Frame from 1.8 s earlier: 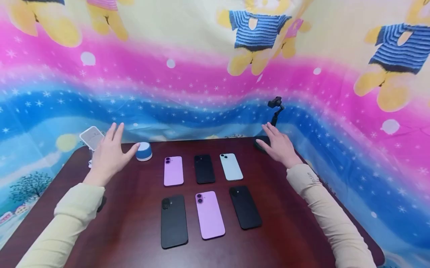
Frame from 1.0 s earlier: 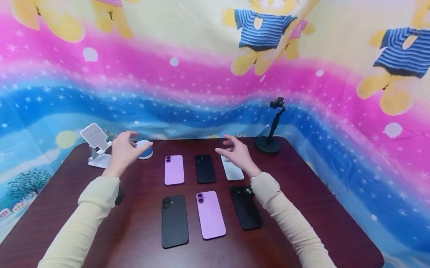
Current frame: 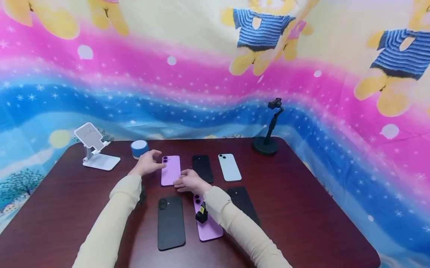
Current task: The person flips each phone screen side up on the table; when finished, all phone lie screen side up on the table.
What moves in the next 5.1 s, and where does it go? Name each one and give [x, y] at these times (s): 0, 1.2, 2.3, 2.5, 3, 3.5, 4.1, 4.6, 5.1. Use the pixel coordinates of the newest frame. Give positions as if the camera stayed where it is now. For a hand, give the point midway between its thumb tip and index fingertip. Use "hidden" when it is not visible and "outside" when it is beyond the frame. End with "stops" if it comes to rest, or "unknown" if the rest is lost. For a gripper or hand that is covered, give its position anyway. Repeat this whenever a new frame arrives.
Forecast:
pink phone: [171, 170] [171, 170] [167, 165] [168, 164] [169, 163] [166, 163] [168, 163] [167, 167] [168, 168]
left hand: [160, 159] [164, 158] [156, 150] [155, 150] [162, 149] [160, 148] [157, 147] [154, 160] [155, 162]
right hand: [174, 178] [172, 181] [166, 179] [166, 179] [165, 180] [164, 177] [169, 161] [174, 163] [175, 166]

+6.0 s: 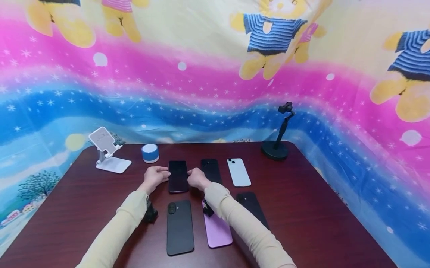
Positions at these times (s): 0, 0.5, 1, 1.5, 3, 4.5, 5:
left hand: [166, 171] [166, 172] [168, 165] [194, 160] [201, 161] [198, 155] [202, 152]
right hand: [186, 176] [186, 175] [191, 174] [216, 175] [214, 181] [207, 180] [207, 178]

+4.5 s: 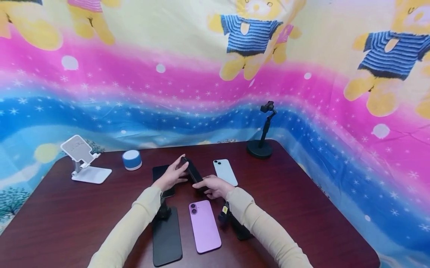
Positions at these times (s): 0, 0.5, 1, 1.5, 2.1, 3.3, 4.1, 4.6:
left hand: [183, 158] [186, 155] [187, 155] [182, 157] [180, 166] [181, 173] stops
right hand: [192, 184] [193, 182] [191, 170] [193, 165] [199, 164] [198, 176] stops

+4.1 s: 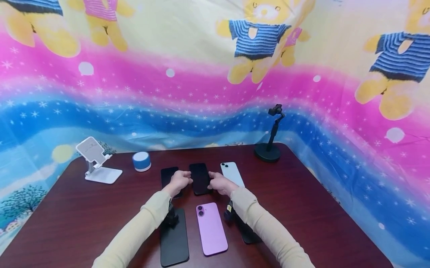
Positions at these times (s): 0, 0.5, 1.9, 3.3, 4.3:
small black phone: [200, 179] [200, 179] [198, 169] stops
left hand: [188, 176] [188, 177] [210, 171] [214, 162] [215, 163]
right hand: [205, 180] [204, 179] [230, 177] [236, 179] [230, 181]

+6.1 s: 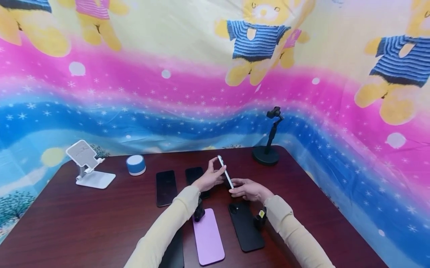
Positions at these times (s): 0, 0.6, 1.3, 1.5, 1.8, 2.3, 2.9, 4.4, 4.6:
left hand: [218, 162] [219, 164] [217, 162] [215, 163] [216, 167] [217, 171] [219, 174] [219, 181] unknown
right hand: [226, 185] [225, 173] [225, 167] [227, 166] [230, 165] [233, 167] [231, 174] stops

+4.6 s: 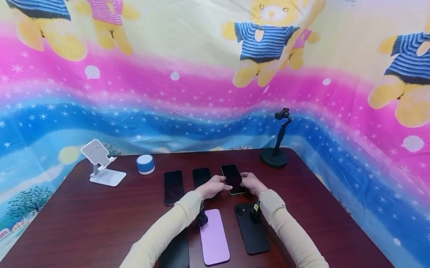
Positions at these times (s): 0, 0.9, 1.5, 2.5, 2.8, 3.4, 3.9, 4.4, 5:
large dark gray phone: [178, 248] [178, 248] [178, 248] [178, 248] [171, 245] [171, 245] [170, 246] [167, 245] [166, 245]
right hand: [238, 179] [239, 179] [202, 214] [180, 262] [180, 259] [180, 260] [179, 258] [176, 255] [166, 258]

